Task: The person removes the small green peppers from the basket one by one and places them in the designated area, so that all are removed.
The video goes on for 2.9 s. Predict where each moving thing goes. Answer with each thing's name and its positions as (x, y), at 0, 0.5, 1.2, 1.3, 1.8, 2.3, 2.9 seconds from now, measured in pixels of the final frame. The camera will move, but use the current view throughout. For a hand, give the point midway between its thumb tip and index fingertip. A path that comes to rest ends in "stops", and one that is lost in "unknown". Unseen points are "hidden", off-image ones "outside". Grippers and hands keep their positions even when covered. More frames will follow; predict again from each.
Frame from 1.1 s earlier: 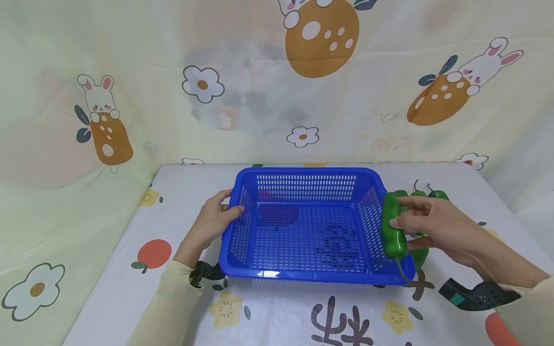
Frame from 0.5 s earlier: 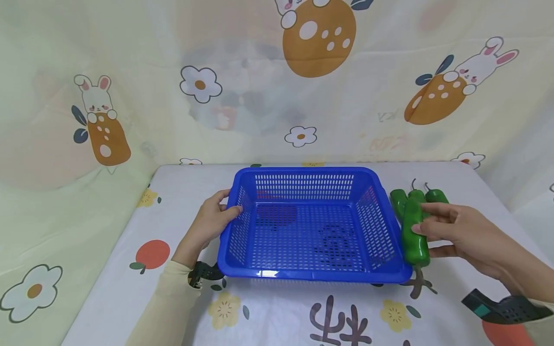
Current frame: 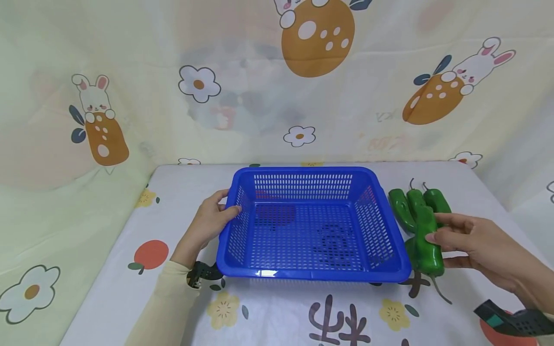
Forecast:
green pepper: (428, 243) (440, 253) (441, 263) (441, 264) (440, 266) stops
right hand: (433, 225) (446, 234) (446, 244) (446, 246) (444, 247) (440, 247) (439, 250)

